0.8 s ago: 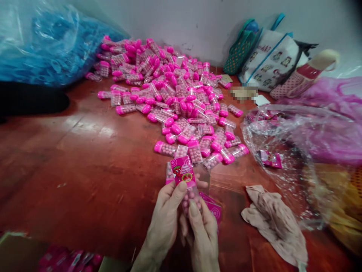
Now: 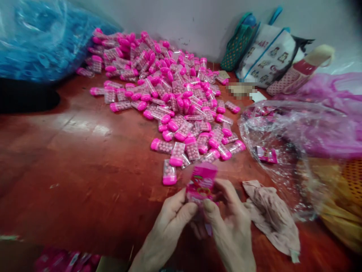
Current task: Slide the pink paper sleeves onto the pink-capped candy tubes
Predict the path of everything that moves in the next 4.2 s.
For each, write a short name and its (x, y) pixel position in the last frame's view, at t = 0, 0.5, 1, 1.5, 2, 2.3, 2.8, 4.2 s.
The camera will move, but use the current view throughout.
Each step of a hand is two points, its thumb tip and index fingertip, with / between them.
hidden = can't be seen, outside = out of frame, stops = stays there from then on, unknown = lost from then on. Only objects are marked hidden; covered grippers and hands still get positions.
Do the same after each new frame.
pink-capped candy tube: (198, 202) (196, 198) (207, 206) (207, 197) (206, 206) (198, 197) (195, 198) hidden
pink printed sleeve: (202, 184) (212, 182) (232, 193) (219, 180) (208, 188) (198, 184) (194, 183) hidden
left hand: (197, 202)/(206, 201) (203, 204)/(203, 214) (206, 218)/(201, 197) (211, 201)/(210, 184) (202, 196)/(209, 191) (195, 180)/(201, 186) (199, 186)/(201, 185) (147, 223)/(147, 215)
right hand: (202, 199)/(206, 188) (199, 191)/(198, 195) (211, 190)/(209, 192) (215, 186)/(204, 180) (199, 197)/(198, 205) (191, 210)/(193, 197) (195, 202)/(194, 201) (208, 208)/(217, 217)

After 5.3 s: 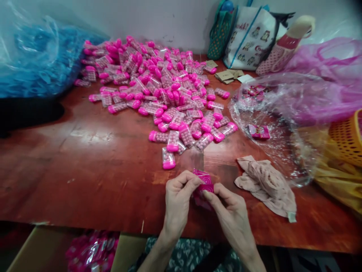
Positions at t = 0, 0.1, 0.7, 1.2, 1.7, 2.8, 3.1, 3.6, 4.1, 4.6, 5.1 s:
pink printed sleeve: (204, 187) (203, 186) (203, 180) (197, 168) (193, 172) (150, 163) (149, 161) (159, 158) (167, 157) stops
pink-capped candy tube: (173, 141) (173, 141) (173, 141) (173, 141) (173, 141) (173, 141) (176, 147) (180, 166) (188, 162) (186, 170) (188, 168)
left hand: (200, 178)/(203, 188) (203, 182)/(204, 184) (200, 170)/(199, 182) (191, 160)/(190, 166) (188, 163)/(183, 172) (146, 154)/(144, 155) (143, 154)/(142, 153) (154, 151)/(154, 151) (164, 152)/(163, 151) (172, 155)/(162, 147) (179, 156)/(170, 146)
right hand: (205, 192)/(204, 199) (206, 189)/(205, 199) (203, 184)/(196, 184) (201, 175)/(198, 184) (194, 175)/(194, 181) (176, 147)/(165, 138) (186, 147)/(173, 142) (183, 166)/(177, 152) (184, 166)/(189, 145) (185, 172)/(183, 156) (184, 171)/(188, 154)

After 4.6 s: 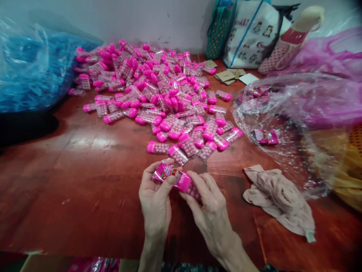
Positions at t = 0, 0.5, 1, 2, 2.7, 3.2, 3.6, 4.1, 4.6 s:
pink printed sleeve: (167, 175) (168, 173) (170, 171) (178, 170) (184, 172) (177, 166) (175, 163) (172, 165) (178, 165)
pink-capped candy tube: (189, 187) (192, 185) (195, 189) (196, 191) (200, 192) (191, 190) (192, 192) stops
left hand: (173, 174)/(162, 164) (181, 174)/(170, 161) (187, 180)/(187, 175) (186, 182)/(195, 175) (190, 180)/(200, 178) (180, 171)/(193, 174) (173, 170)/(191, 175) (173, 170)/(191, 171) (180, 172)/(197, 177)
right hand: (188, 191)/(185, 174) (187, 192)/(191, 172) (193, 191)/(192, 180) (188, 196)/(188, 201) (194, 197)/(190, 199) (189, 198)/(185, 187) (186, 195)/(181, 190) (188, 194)/(183, 193) (188, 193)/(181, 186)

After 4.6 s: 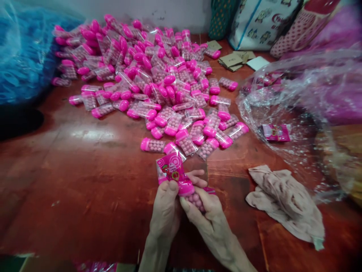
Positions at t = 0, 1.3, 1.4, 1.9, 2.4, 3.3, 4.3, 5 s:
pink printed sleeve: (172, 169) (189, 181) (189, 180) (202, 183) (216, 178) (219, 172) (227, 183) (229, 182)
pink-capped candy tube: (192, 196) (204, 213) (204, 213) (209, 225) (206, 207) (209, 202) (207, 208) (223, 218)
left hand: (175, 179)/(194, 183) (200, 206)/(207, 196) (199, 207)/(206, 195) (202, 213)/(208, 199) (214, 211)/(213, 205) (214, 201)/(206, 185) (218, 210)/(212, 201) (228, 210)/(223, 188)
right hand: (184, 201)/(177, 192) (202, 224)/(190, 227) (201, 226)/(188, 227) (227, 223)/(221, 203) (214, 200)/(209, 202) (228, 193)/(211, 191) (210, 197)/(209, 196) (232, 190)/(209, 184)

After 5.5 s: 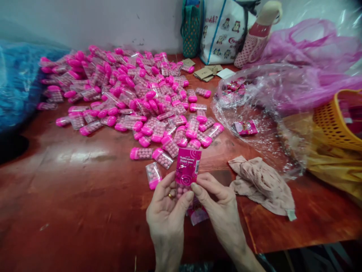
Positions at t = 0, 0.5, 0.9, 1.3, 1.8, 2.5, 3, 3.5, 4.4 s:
pink printed sleeve: (188, 167) (169, 164) (164, 175) (170, 176) (169, 171) (177, 166) (178, 165) (178, 165) (178, 168)
pink-capped candy tube: (183, 190) (182, 188) (188, 189) (193, 191) (185, 190) (189, 184) (187, 184) (186, 187) (185, 195)
left hand: (189, 190)/(175, 173) (180, 181)/(178, 178) (177, 179)/(178, 174) (183, 183)/(191, 179) (178, 182)/(189, 174) (179, 185)/(177, 177) (175, 186)/(179, 178) (174, 185)/(180, 187) (188, 184)/(185, 176)
right hand: (193, 185)/(185, 184) (176, 199)/(182, 176) (188, 195)/(184, 187) (196, 199)/(190, 183) (192, 193)/(186, 174) (197, 176)/(192, 177) (194, 176)/(189, 176) (191, 178)/(187, 181) (187, 181)/(181, 198)

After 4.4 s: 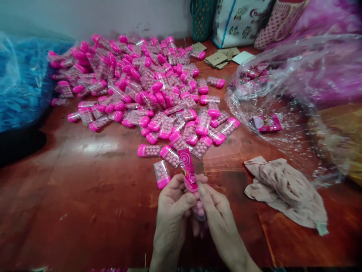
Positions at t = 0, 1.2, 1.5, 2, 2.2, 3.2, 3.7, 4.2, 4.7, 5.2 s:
pink printed sleeve: (188, 170) (193, 169) (191, 170) (191, 172) (186, 174) (188, 181) (176, 179) (173, 181) (178, 180) (176, 181)
pink-capped candy tube: (196, 201) (197, 195) (193, 195) (191, 197) (187, 199) (202, 210) (192, 208) (187, 210) (190, 209) (187, 204)
left hand: (199, 191)/(196, 179) (198, 190)/(198, 186) (191, 189)/(191, 186) (190, 191)/(190, 188) (188, 194)/(188, 193) (198, 199)/(208, 192) (184, 190)/(197, 183) (167, 189)/(187, 181) (172, 187)/(184, 196) (177, 184)/(191, 181)
right hand: (198, 185)/(191, 203) (208, 186)/(201, 190) (204, 192)/(196, 192) (192, 184)/(185, 188) (190, 191)/(184, 192) (204, 224)/(194, 205) (198, 220)/(185, 202) (194, 209)/(183, 220) (197, 211)/(187, 196) (192, 212)/(186, 195)

